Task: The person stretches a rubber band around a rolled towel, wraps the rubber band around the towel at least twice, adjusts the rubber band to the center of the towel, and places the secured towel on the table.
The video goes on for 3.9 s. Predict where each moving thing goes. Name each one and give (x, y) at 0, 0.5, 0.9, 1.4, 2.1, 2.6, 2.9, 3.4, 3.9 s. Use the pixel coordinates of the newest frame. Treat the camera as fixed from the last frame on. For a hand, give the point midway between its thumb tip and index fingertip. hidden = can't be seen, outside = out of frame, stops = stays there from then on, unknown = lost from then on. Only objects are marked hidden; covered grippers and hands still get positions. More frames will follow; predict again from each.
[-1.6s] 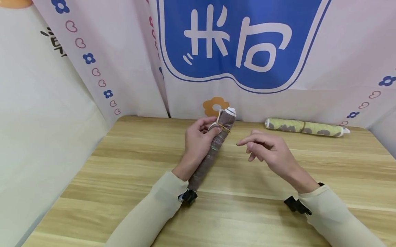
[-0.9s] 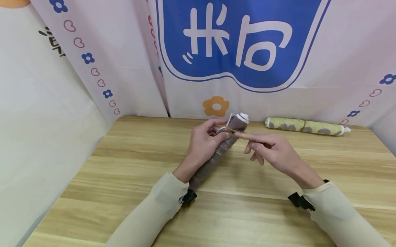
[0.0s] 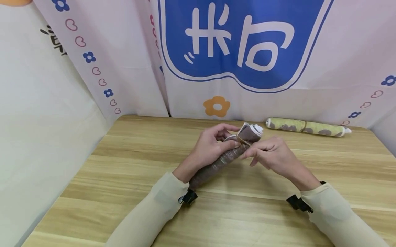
brown rolled towel with white trim: (218, 163) (214, 161) (215, 162) (214, 159) (217, 154) (219, 151) (220, 149) (225, 142) (227, 143)
tan rubber band: (244, 142) (237, 136) (237, 136) (237, 133) (233, 133) (233, 133) (234, 133) (235, 134) (240, 136)
left hand: (233, 137) (225, 130) (226, 131) (220, 126) (218, 126) (218, 125) (219, 125) (221, 127) (228, 129)
right hand: (238, 155) (237, 151) (242, 142) (239, 132) (237, 138) (237, 138) (238, 136) (238, 139) (241, 136)

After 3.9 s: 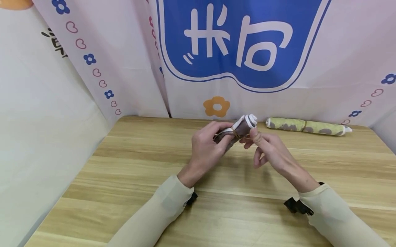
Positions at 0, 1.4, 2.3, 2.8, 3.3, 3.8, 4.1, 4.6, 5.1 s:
brown rolled towel with white trim: (226, 143) (227, 144) (229, 152) (229, 152) (228, 151) (226, 148) (222, 144) (220, 161) (219, 165)
tan rubber band: (239, 136) (242, 142) (244, 150) (244, 152) (244, 151) (242, 146) (239, 143) (236, 135) (233, 132)
left hand: (227, 129) (232, 144) (236, 152) (238, 152) (238, 149) (234, 142) (231, 138) (225, 128) (222, 128)
right hand: (241, 136) (240, 133) (234, 152) (233, 156) (234, 153) (234, 148) (232, 147) (235, 142) (233, 141)

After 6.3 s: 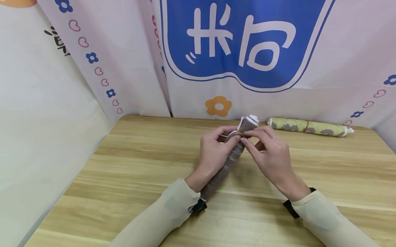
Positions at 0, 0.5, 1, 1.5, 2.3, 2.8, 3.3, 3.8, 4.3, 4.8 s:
brown rolled towel with white trim: (225, 169) (229, 169) (229, 168) (228, 169) (240, 175) (245, 182) (243, 182) (241, 181) (241, 180) (244, 179)
tan rubber band: (241, 134) (246, 138) (243, 139) (245, 137) (245, 134) (238, 143) (238, 143) (232, 148) (234, 146) (239, 144)
left hand: (233, 132) (235, 136) (234, 137) (236, 137) (233, 135) (229, 134) (228, 132) (223, 131) (223, 131) (228, 132)
right hand: (238, 138) (243, 140) (239, 147) (241, 140) (246, 136) (235, 145) (232, 148) (228, 155) (229, 151) (233, 149)

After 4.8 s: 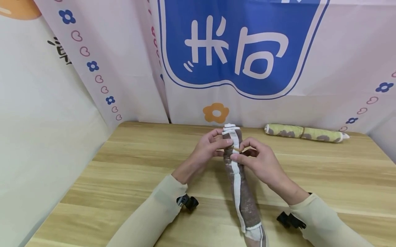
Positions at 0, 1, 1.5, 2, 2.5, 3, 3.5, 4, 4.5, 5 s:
brown rolled towel with white trim: (241, 184) (241, 186) (242, 183) (239, 184) (236, 186) (231, 185) stops

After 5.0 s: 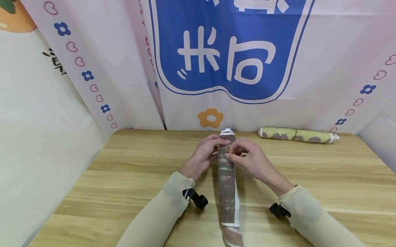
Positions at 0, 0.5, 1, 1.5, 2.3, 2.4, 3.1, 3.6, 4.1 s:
brown rolled towel with white trim: (228, 185) (228, 183) (230, 183) (232, 182) (224, 181) (226, 181) (224, 178) (227, 181) (222, 179)

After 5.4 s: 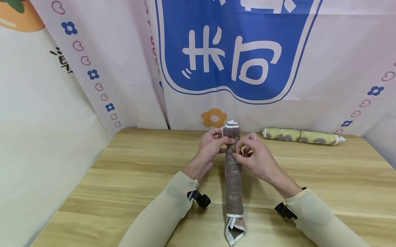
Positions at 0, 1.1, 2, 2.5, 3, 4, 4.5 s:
right hand: (231, 154) (232, 146) (227, 156) (228, 160) (231, 147) (226, 156) (230, 155)

